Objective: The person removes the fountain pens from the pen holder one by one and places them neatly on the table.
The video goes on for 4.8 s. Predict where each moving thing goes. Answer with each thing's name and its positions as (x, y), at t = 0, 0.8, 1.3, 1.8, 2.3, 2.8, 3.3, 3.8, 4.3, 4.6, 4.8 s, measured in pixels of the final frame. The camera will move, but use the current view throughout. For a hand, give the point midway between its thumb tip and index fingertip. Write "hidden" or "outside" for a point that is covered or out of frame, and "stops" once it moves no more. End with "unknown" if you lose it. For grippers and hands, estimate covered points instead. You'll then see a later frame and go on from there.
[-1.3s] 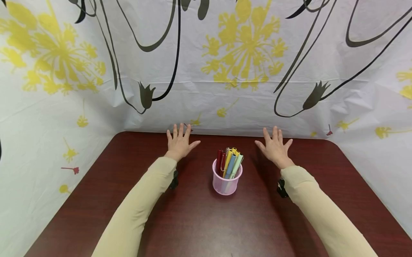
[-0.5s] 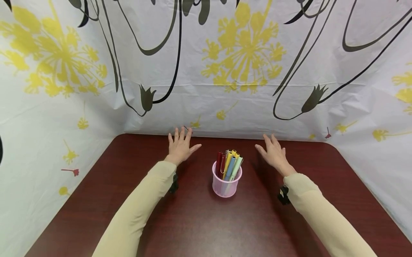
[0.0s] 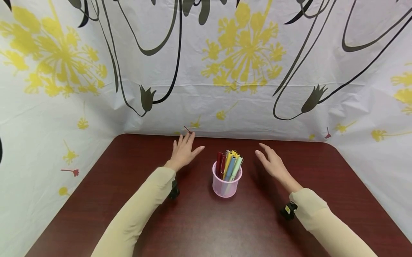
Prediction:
left hand: (203, 139) (217, 150) (223, 153) (224, 154) (224, 154) (224, 154) (225, 154) (223, 152) (221, 149) (221, 146) (220, 144)
right hand: (262, 148) (243, 167) (239, 170) (236, 170) stops

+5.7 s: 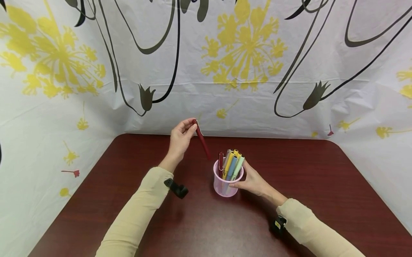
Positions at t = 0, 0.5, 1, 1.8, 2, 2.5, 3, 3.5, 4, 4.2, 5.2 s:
red fountain pen: (202, 140) (197, 148) (195, 156) (196, 160) (197, 160) (197, 163) (197, 164) stops
left hand: (200, 123) (197, 131) (199, 138) (201, 143) (202, 144) (202, 147) (202, 150) (203, 150) (202, 150) (201, 150) (198, 148)

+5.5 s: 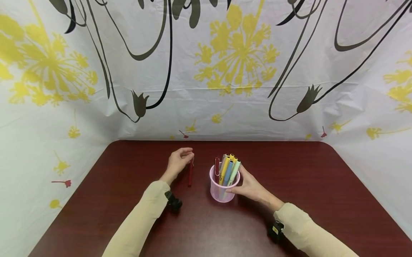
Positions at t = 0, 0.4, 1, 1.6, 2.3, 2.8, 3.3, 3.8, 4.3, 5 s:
red fountain pen: (217, 173) (217, 173) (217, 173) (218, 173) (217, 172) (217, 167) (209, 157) (192, 157) (181, 167) (181, 171)
left hand: (197, 152) (213, 155) (220, 158) (222, 160) (222, 160) (221, 153) (207, 137) (191, 138) (185, 147) (187, 154)

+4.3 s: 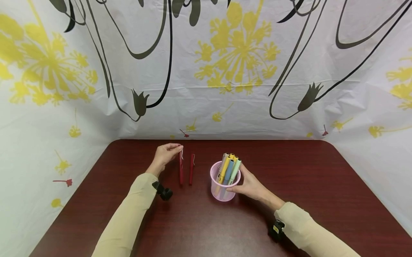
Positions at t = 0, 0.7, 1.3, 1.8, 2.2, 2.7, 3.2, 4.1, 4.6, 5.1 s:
left hand: (185, 146) (188, 153) (188, 154) (188, 154) (187, 154) (187, 154) (187, 154) (186, 153) (207, 152) (226, 161)

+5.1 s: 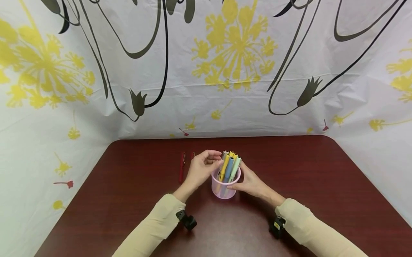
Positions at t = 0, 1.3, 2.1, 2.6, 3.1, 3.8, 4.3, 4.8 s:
blue fountain pen: (227, 175) (227, 175) (229, 176) (229, 175) (228, 175) (228, 175) (226, 171) (220, 163)
left hand: (225, 158) (236, 165) (236, 167) (236, 167) (235, 166) (235, 165) (230, 159) (220, 148)

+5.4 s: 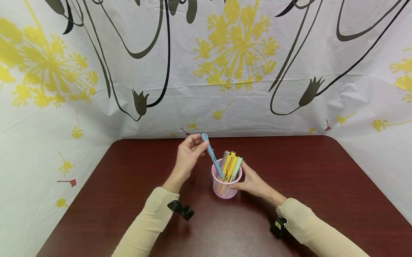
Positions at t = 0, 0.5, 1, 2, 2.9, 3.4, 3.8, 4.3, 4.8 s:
blue fountain pen: (214, 156) (204, 156) (193, 158) (174, 163) (173, 167) stops
left hand: (210, 141) (201, 140) (190, 142) (175, 148) (177, 152) stops

